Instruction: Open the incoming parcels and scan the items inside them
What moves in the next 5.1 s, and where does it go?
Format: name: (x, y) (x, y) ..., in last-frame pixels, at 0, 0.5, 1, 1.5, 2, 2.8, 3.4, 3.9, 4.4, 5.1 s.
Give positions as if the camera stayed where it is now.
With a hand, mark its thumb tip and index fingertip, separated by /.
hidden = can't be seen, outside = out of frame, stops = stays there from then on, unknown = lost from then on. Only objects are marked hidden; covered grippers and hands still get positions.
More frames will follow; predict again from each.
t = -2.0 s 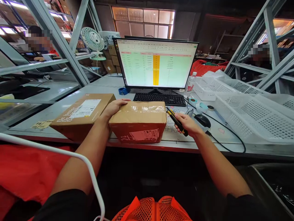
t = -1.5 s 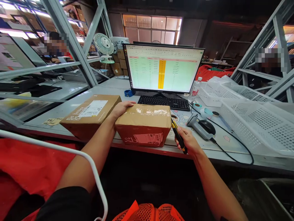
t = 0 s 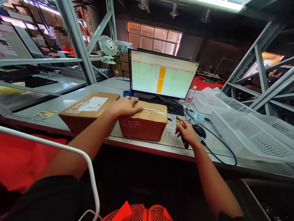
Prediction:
yellow and black utility knife: (182, 133) (175, 129) (173, 138) hidden hidden hidden (183, 138) stops
left hand: (144, 108)/(137, 101) (143, 109)/(139, 102) (143, 108)/(140, 102) (152, 125)/(149, 118) (151, 124)/(148, 119) (146, 111)/(149, 103) (147, 113)/(147, 108) (149, 93)/(142, 95) (148, 101)/(140, 103) (137, 111)/(142, 118)
right hand: (175, 124)/(176, 118) (167, 119)/(167, 114) (167, 129)/(168, 121) (153, 105)/(146, 99) (141, 107)/(138, 108) (175, 131)/(173, 127) (149, 125)/(150, 121) (150, 120)/(152, 122) (149, 119)/(151, 112) (160, 113)/(151, 115)

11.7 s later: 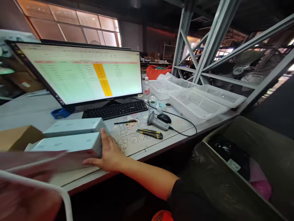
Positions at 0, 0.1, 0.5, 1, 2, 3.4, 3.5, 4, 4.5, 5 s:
gray barcode scanner: (157, 122) (157, 122) (157, 122) (155, 124) (149, 147) hidden hidden hidden (121, 137) hidden
white product box: (67, 149) (41, 154) (67, 152) (63, 165) (90, 161) (77, 160) (78, 160) (75, 160) (60, 167) (60, 167)
white product box: (76, 127) (76, 127) (76, 127) (76, 127) (76, 127) (76, 127) (76, 127) (69, 112) (23, 129) (18, 125)
white sachet with black characters: hidden (82, 146) (132, 139) (128, 145) stops
right hand: (85, 167)/(102, 129) (101, 158)/(112, 127) (178, 140)/(179, 133) (161, 125)/(162, 118) (159, 151)/(163, 148) (134, 119)/(136, 110) (110, 124)/(110, 113) (88, 105)/(96, 97) (57, 98)/(71, 93) (70, 94)/(76, 96)

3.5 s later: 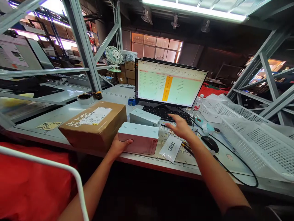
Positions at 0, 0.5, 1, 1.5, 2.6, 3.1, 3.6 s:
gray barcode scanner: hidden hidden (187, 141) hidden (196, 137) (224, 143) (198, 135)
white product box: (145, 118) (155, 105) (145, 110) (144, 106) (158, 106) (164, 108) (132, 107)
left hand: (132, 139)/(125, 128) (133, 138)/(126, 128) (121, 131)/(116, 113) (126, 109)/(127, 102) (145, 98)/(139, 92) (152, 101)/(144, 92) (115, 114)/(111, 106)
right hand: (166, 123)/(167, 114) (164, 105)/(167, 100) (166, 97)/(163, 94) (173, 97)/(163, 97) (197, 145)/(198, 139) (224, 156)/(220, 157) (195, 140)/(196, 136)

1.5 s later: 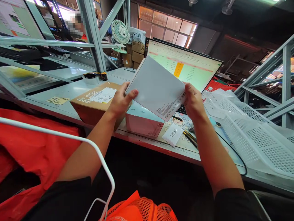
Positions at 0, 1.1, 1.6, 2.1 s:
gray barcode scanner: hidden (198, 128) (229, 133) (200, 126)
white product box: (156, 89) (164, 91) (168, 94) (138, 90)
left hand: (137, 90)/(136, 84) (157, 81)/(149, 75) (164, 84)/(155, 75) (125, 94)/(119, 87)
right hand: (186, 83)/(174, 83) (197, 135)/(199, 130) (227, 144)/(221, 145) (196, 130)/(198, 127)

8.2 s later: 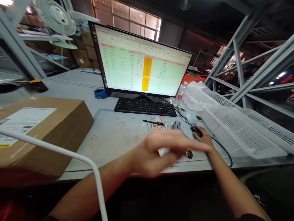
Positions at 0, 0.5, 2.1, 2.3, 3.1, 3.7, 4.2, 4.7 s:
cardboard box with white shipping label: (39, 135) (39, 135) (39, 135) (39, 135) (19, 146) (76, 144) (85, 137) (82, 135)
white sachet with black characters: (155, 149) (155, 149) (155, 149) (155, 149) (155, 149) (155, 149) (155, 147) (151, 142)
black computer mouse: (197, 131) (196, 132) (196, 132) (196, 132) (195, 132) (196, 133) (206, 138) (206, 138)
right hand: (194, 132)/(194, 126) (194, 133)/(194, 128) (194, 133)/(194, 128) (194, 133)/(194, 127) (194, 132)/(193, 127) (193, 133)/(193, 127) (151, 174)/(152, 150) (161, 141)/(156, 138)

